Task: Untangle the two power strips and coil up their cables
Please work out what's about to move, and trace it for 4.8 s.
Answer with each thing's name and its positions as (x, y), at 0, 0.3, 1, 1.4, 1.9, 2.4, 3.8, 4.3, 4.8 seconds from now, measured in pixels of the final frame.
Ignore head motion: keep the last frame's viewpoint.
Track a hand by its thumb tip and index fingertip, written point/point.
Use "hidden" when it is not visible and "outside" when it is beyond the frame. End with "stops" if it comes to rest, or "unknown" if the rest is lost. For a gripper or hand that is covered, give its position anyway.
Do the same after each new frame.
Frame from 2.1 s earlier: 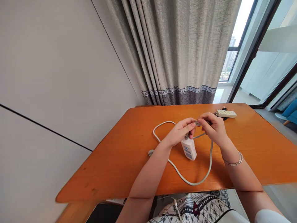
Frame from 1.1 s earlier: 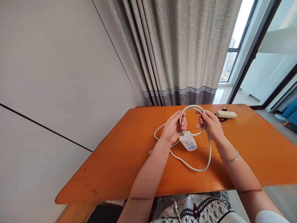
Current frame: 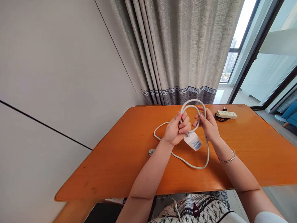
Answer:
white power strip with blue sockets and white cable: (193, 140) (187, 135) (183, 129) (175, 125) (176, 128) (187, 135) (189, 141) (186, 142) (186, 141)
left hand: (181, 110)/(182, 120) (168, 107)/(171, 115) (171, 103)/(173, 117) (162, 103)/(168, 113) (174, 109)/(179, 114) (195, 122)/(193, 129) (177, 109)/(180, 116) (182, 113)/(186, 117) (184, 113)/(190, 117)
right hand: (199, 114)/(198, 109) (195, 116)/(193, 114) (193, 131)/(189, 117) (197, 135)/(190, 122) (188, 133)/(183, 128) (189, 132)/(190, 125) (196, 118)/(189, 117) (204, 109)/(199, 120) (204, 108)/(201, 120)

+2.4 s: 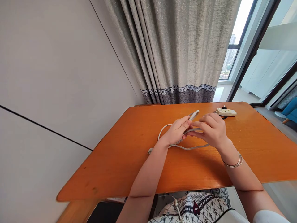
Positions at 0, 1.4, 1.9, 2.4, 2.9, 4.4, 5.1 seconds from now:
white power strip with blue sockets and white cable: (186, 134) (188, 140) (185, 141) (185, 140) (190, 128) (188, 138) (188, 137)
left hand: (193, 120)/(192, 128) (175, 107)/(178, 115) (181, 111)/(185, 116) (183, 112)/(188, 116) (187, 113)/(188, 113) (187, 129)/(188, 114) (182, 129)/(182, 129)
right hand: (188, 131)/(188, 124) (194, 117)/(187, 115) (203, 107)/(198, 119) (202, 106)/(200, 118) (210, 102)/(206, 115) (185, 122)/(190, 133) (187, 125)/(184, 116)

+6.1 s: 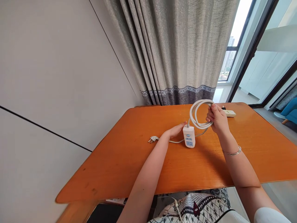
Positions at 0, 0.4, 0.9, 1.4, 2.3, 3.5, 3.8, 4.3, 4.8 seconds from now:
white power strip with blue sockets and white cable: (189, 136) (197, 127) (213, 117) (201, 130) (191, 137) (189, 142) (184, 138) (187, 140) (190, 138)
left hand: (188, 120)/(194, 129) (192, 140)/(195, 139) (201, 154)/(205, 156) (171, 115)/(175, 114) (186, 127)/(192, 114) (189, 112)/(187, 117) (184, 111)/(184, 116) (189, 117)/(186, 118) (194, 121)/(187, 133)
right hand: (213, 102)/(210, 110) (234, 95)/(226, 105) (241, 94)/(232, 104) (215, 102)/(215, 110) (192, 122)/(197, 123) (201, 114)/(194, 115) (201, 113)/(193, 117) (196, 117)/(196, 122) (189, 129)/(188, 122)

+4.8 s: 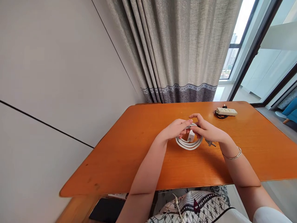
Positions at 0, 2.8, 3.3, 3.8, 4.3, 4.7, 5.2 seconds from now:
white power strip with blue sockets and white cable: (191, 136) (209, 120) (206, 117) (200, 113) (197, 113) (200, 118) (197, 120)
left hand: (195, 119)/(187, 131) (203, 121)/(200, 118) (200, 120)/(187, 109) (195, 116)/(182, 110) (193, 115)/(179, 111) (182, 106)/(185, 113) (188, 111)/(186, 110)
right hand: (189, 127)/(188, 120) (205, 105)/(207, 110) (199, 107)/(202, 112) (205, 106)/(201, 108) (197, 109)/(199, 110) (200, 114)/(198, 113) (196, 116)/(197, 118)

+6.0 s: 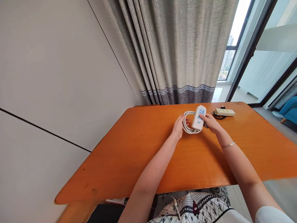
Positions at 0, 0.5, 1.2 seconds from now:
white power strip with blue sockets and white cable: (198, 118) (238, 132) (238, 133)
left hand: (186, 114)/(187, 115) (200, 131)/(199, 129) (197, 131)/(197, 130)
right hand: (198, 114)/(198, 117) (238, 129)/(239, 135) (241, 127)/(247, 127)

